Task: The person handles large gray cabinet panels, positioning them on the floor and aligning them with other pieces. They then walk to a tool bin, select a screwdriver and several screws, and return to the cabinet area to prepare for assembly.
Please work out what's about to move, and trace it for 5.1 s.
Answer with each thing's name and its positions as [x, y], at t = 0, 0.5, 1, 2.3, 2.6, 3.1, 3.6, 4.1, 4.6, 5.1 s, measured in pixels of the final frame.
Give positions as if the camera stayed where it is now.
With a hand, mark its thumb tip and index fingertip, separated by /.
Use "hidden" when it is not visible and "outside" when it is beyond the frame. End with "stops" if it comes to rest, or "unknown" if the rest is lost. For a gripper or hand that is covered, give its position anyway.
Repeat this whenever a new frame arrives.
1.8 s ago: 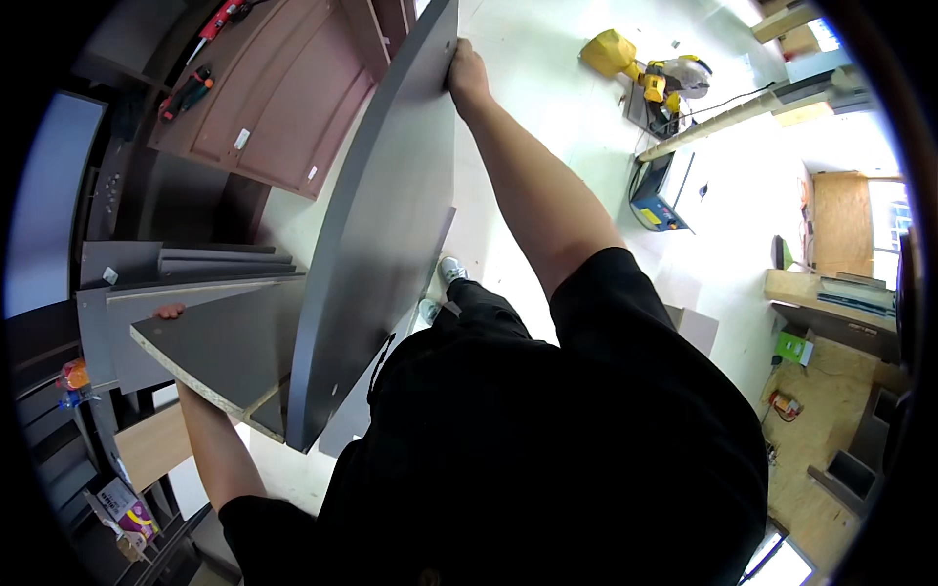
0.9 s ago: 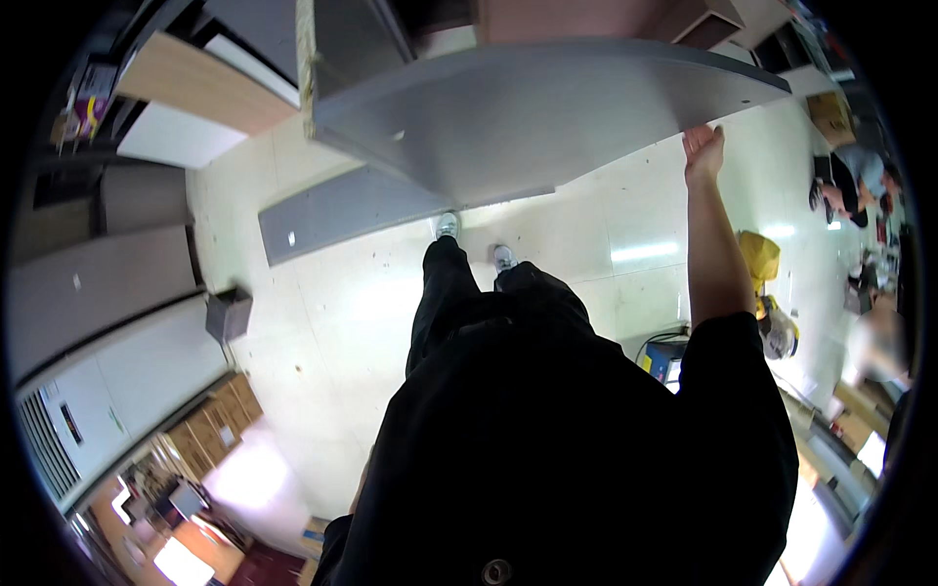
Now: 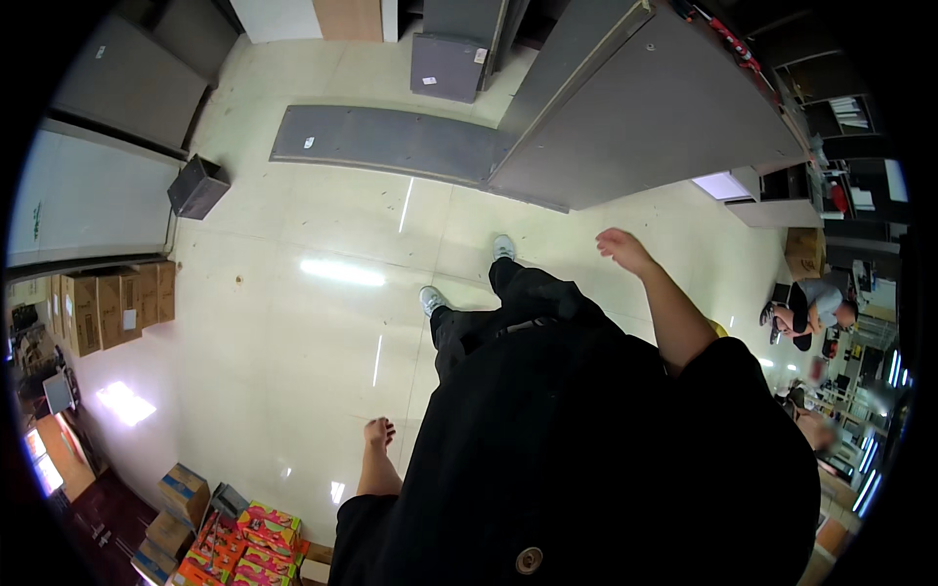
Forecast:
large gray L-shaped cabinet panel assembly: [623, 110] [623, 110] [623, 110] [637, 91] [632, 82] [631, 58] [636, 59] [636, 68] [643, 62] [628, 68]
left hand: [384, 416]/[388, 420] [360, 327]/[363, 343] [428, 232]/[417, 241] [615, 30]/outside [604, 10]/outside outside outside outside outside [613, 6]/outside
right hand: [599, 241]/[597, 240] [631, 294]/[629, 295] [647, 289]/[640, 291] [730, 106]/[750, 105] [729, 82]/[743, 83] [725, 37]/[736, 45] [726, 43]/[737, 50] [729, 59]/[744, 68] [757, 90]/[779, 89] [785, 154]/[762, 142]

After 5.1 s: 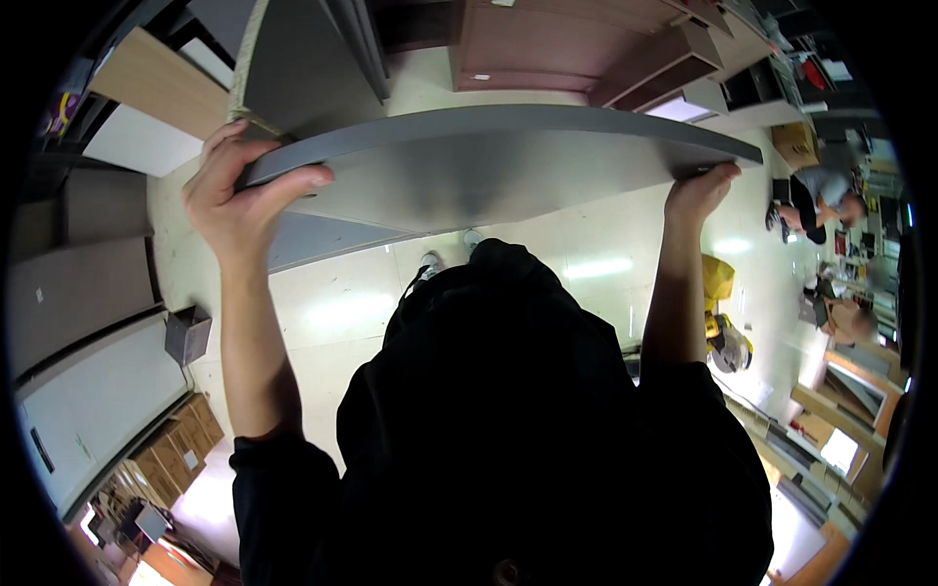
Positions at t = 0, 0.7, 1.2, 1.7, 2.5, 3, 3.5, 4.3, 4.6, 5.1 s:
large gray L-shaped cabinet panel assembly: [447, 164] [428, 142] [387, 111] [362, 96] [440, 111] [483, 128] [477, 142] [512, 161] [559, 178] [562, 190]
left hand: [328, 179]/[270, 158] [273, 165]/[224, 153] [185, 144]/[166, 139] [143, 136]/[135, 129] [238, 126]/[200, 110] [283, 139]/[233, 121] [276, 158]/[224, 142] [228, 191]/[192, 175] [227, 189]/[199, 181] [226, 192]/[201, 186]
right hand: [739, 171]/[701, 143] [738, 137]/[700, 104] [697, 57]/[654, 75] [638, 6]/[595, 25] [760, 127]/[735, 93] [775, 146]/[750, 110] [764, 146]/[744, 112] [739, 140]/[708, 147] [745, 149]/[708, 146] [740, 166]/[702, 153]

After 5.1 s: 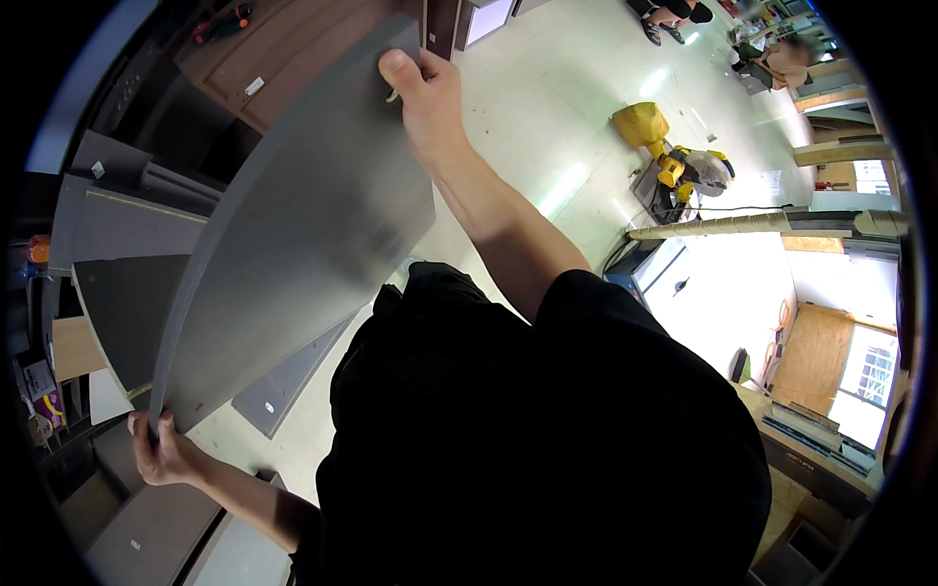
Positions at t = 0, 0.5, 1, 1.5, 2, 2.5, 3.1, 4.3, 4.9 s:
large gray L-shaped cabinet panel assembly: [290, 249] [281, 238] [275, 232] [280, 232] [282, 236] [279, 238] [277, 234] [284, 224] [277, 217]

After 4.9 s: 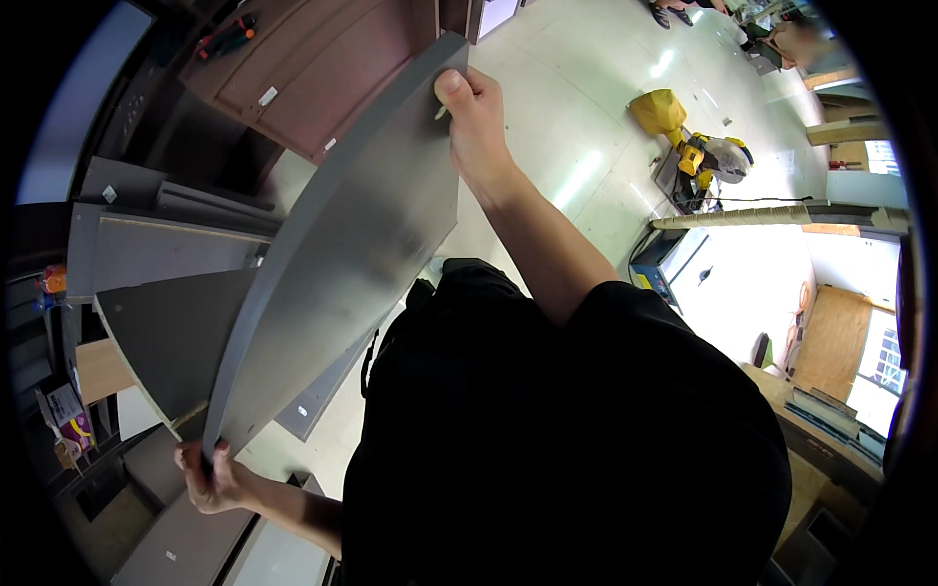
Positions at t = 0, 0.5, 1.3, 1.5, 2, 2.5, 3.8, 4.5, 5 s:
large gray L-shaped cabinet panel assembly: [330, 256] [297, 285] [295, 317] [271, 333] [287, 300] [336, 242] [347, 350] [354, 398] [287, 381]
left hand: [218, 436]/[197, 441] [221, 432]/[200, 435] [294, 437]/[246, 429] [296, 436]/[255, 437] [307, 468]/[260, 458] [262, 478]/[250, 449] [189, 435]/[168, 436] [205, 484]/[173, 514] [433, 197]/[404, 214]
right hand: [441, 76]/[419, 87] [455, 64]/[432, 80] [538, 94]/[496, 105] [548, 110]/[491, 115] [556, 133]/[499, 136] [514, 147]/[464, 135] [517, 159]/[516, 161] [567, 171]/[568, 176] [548, 202]/[545, 188]

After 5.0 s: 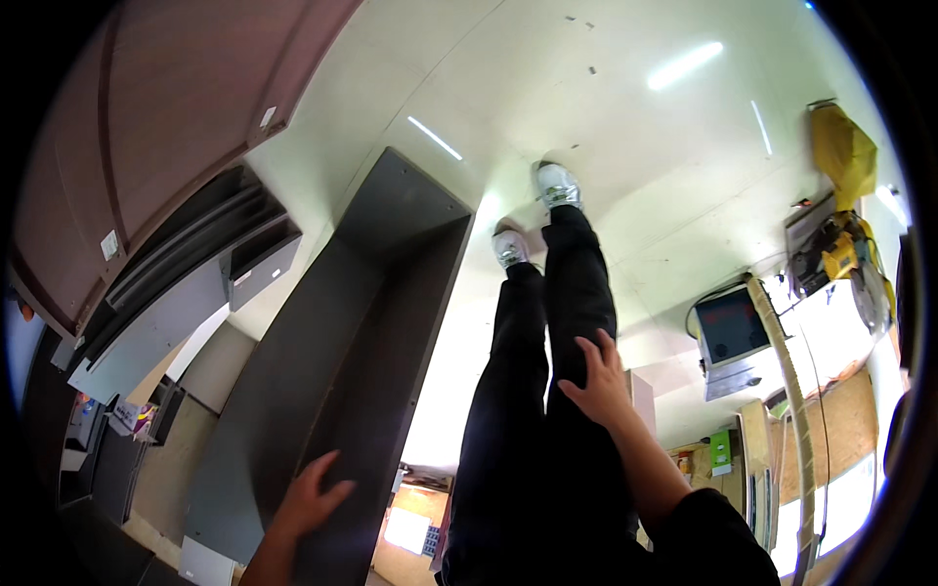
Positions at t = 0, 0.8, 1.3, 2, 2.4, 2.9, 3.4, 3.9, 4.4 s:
large gray L-shaped cabinet panel assembly: [337, 403] [337, 403] [337, 403] [337, 403] [337, 403] [337, 403] [337, 403] [337, 403] [309, 471]
left hand: [351, 486]/[332, 454] [406, 426]/[400, 389] [407, 421]/[401, 386] [388, 414]/[393, 377] [396, 413]/[401, 378] [441, 307]/[447, 288] [486, 298]/[497, 275] [410, 482]/[410, 475] [249, 504]/[237, 490]
right hand: [568, 383]/[584, 340] [579, 383]/[605, 328] [578, 388]/[604, 338] [564, 417]/[591, 387] [573, 414]/[599, 383] [560, 387]/[567, 375] [568, 379]/[572, 370] [538, 432]/[540, 418] outside

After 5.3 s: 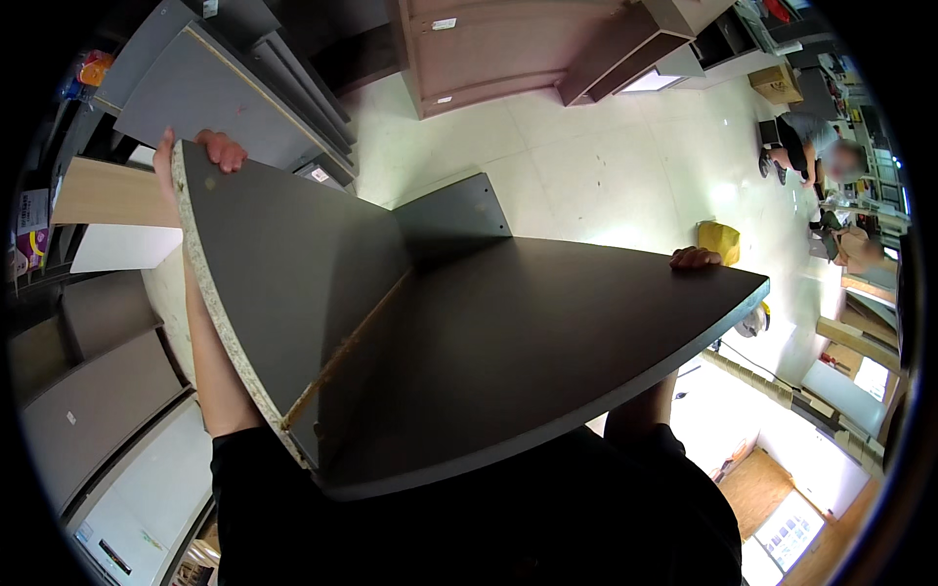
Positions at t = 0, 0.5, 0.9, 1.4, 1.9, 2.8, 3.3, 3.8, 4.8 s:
large gray L-shaped cabinet panel assembly: [425, 344] [419, 396] [432, 428] [437, 488] [435, 503] [431, 482] [431, 476] [444, 463] [487, 474]
left hand: [173, 130]/[208, 159] [75, 176]/[108, 207] [64, 380]/[105, 393] [159, 505]/[189, 506] [188, 499]/[218, 498] [195, 472]/[228, 471] [199, 460]/[240, 459] [201, 465]/[246, 465] [366, 563]/[345, 553]
right hand: [724, 281]/[699, 267] [765, 345]/[748, 327] [738, 395]/[712, 384] [700, 456]/[651, 459] [670, 485]/[628, 490] [664, 462]/[625, 460] [673, 444]/[639, 446] [676, 442]/[640, 442] [661, 459]/[620, 461]

